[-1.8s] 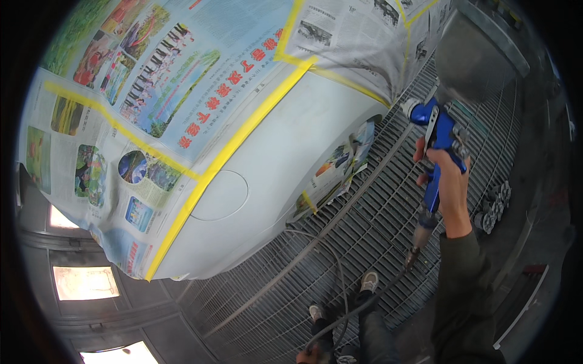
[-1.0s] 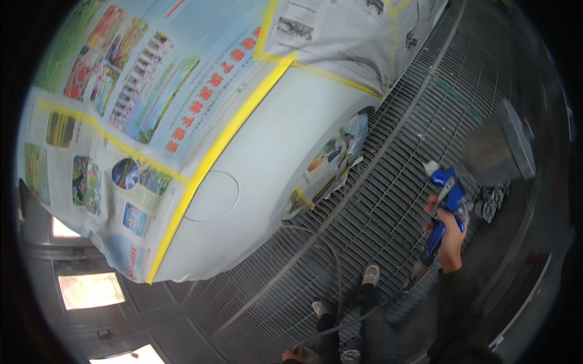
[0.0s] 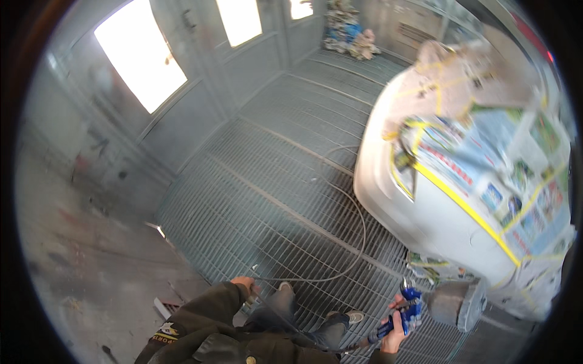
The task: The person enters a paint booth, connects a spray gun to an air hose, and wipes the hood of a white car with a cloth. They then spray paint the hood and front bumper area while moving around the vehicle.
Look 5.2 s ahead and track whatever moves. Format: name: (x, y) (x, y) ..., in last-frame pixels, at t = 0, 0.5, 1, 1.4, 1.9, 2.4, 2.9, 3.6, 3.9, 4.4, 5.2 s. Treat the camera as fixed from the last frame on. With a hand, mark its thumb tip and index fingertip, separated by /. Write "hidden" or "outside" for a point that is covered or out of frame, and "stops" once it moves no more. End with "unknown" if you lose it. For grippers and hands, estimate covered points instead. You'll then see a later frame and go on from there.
blue spray gun with gray cup: (414, 307) (309, 188) (293, 83) (304, 68) (227, 67) (197, 76) (182, 216) (124, 273) (125, 286) (151, 307) (171, 239)
gray air hose: (296, 329) (210, 293) (165, 183) (178, 163) (152, 127) (173, 131) (238, 147) (156, 253) (218, 223) (159, 234) (147, 191)
beige folded cloth: hidden hidden (157, 207) (170, 180) (153, 133) (188, 135) (236, 140) (174, 341) (191, 343) (181, 341) (181, 341)
left hand: (259, 288)/(252, 288) (188, 278)/(186, 282) (147, 201)/(149, 207) (161, 176)/(165, 184) (150, 133)/(151, 138) (169, 127)/(171, 126) (241, 133)/(252, 128) (183, 337)/(182, 338) (183, 325)/(185, 328) (181, 279)/(182, 279) (176, 221)/(183, 230)
right hand: (397, 311)/(405, 297) (287, 204)/(301, 183) (277, 98)/(293, 83) (288, 77)/(307, 70) (219, 72)/(235, 68) (191, 76)/(205, 67) (177, 184)/(180, 185) (135, 266)/(138, 283) (134, 276)/(137, 288) (157, 293)/(164, 310) (171, 223)/(186, 231)

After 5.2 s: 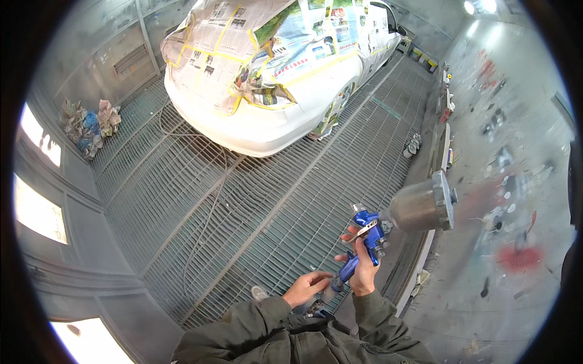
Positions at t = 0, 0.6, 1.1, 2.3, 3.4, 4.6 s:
blue spray gun with gray cup: (372, 232) (282, 229) (356, 184) (388, 176) (392, 191) (400, 184)
gray air hose: (312, 310) (271, 327) (300, 295) (291, 295) (289, 293) (295, 288)
left hand: (327, 280)/(332, 275) (288, 279)/(294, 270) (304, 305)/(299, 295) (248, 324)/(246, 324) (236, 316)/(231, 321) (244, 315)/(240, 319)
right hand: (357, 239)/(357, 225) (271, 242)/(265, 227) (345, 191)/(344, 185) (380, 179)/(377, 178) (383, 194)/(379, 194) (393, 187)/(387, 187)

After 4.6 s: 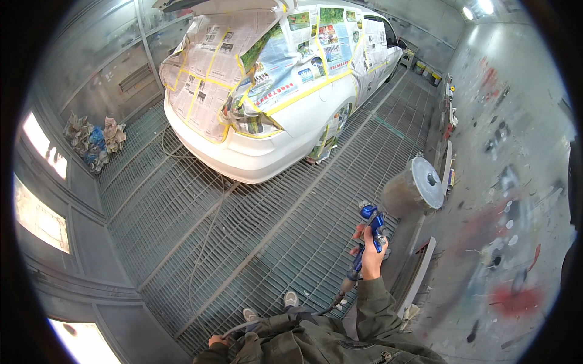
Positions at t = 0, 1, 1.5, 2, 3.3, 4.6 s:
blue spray gun with gray cup: (376, 224) (376, 220) (364, 227) (345, 233) (328, 247) (330, 248)
gray air hose: (269, 319) (266, 323) (272, 321) (260, 327) (248, 332) (253, 330)
right hand: (367, 227)/(362, 227) (368, 226)/(364, 224) (356, 233)/(353, 231) (337, 240)/(336, 238) (319, 255)/(321, 251) (322, 255)/(323, 251)

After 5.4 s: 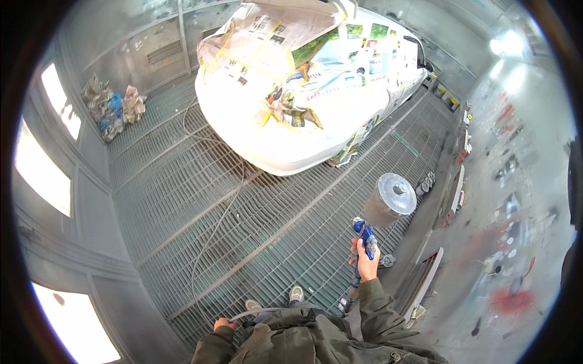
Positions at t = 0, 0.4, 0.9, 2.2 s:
blue spray gun with gray cup: (368, 237) (375, 235) (400, 220) (368, 221)
gray air hose: (282, 308) (290, 305) (314, 301) (305, 287)
right hand: (360, 240)/(356, 240) (366, 237)/(367, 230) (390, 221)/(384, 221) (359, 223)/(367, 213)

